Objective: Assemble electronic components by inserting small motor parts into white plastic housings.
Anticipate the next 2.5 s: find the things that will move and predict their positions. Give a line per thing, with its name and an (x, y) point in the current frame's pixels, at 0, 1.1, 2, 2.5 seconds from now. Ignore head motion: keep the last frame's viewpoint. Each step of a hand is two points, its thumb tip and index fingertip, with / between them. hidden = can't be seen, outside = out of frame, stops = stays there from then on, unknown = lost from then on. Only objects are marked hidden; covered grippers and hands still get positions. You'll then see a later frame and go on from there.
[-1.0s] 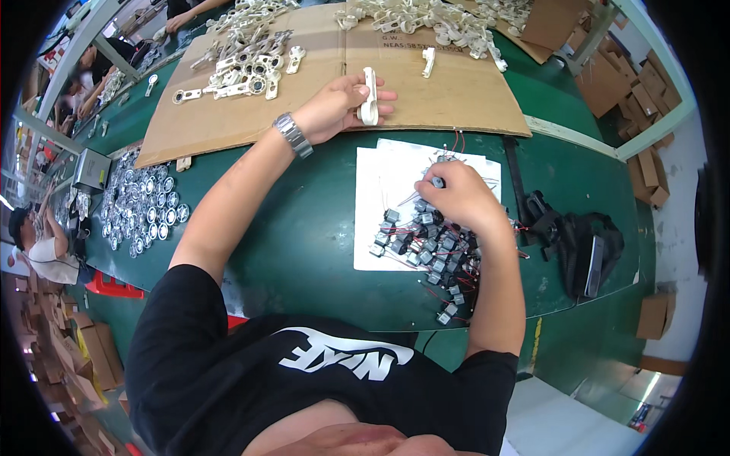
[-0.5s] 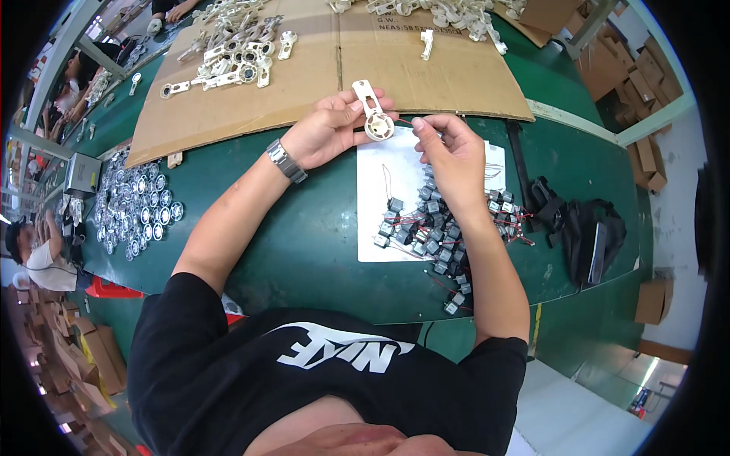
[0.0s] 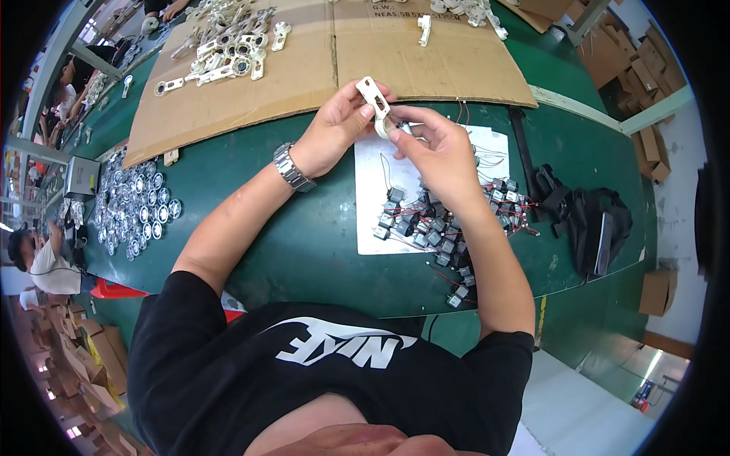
white plastic housing: (378, 107) (382, 112) (385, 122) (389, 126)
left hand: (374, 106)/(384, 88) (379, 122)/(389, 99) (382, 127)/(391, 108) (383, 133)/(397, 110)
right hand: (393, 133)/(394, 120) (398, 135)/(405, 121) (394, 143)/(384, 124) (389, 145)/(378, 119)

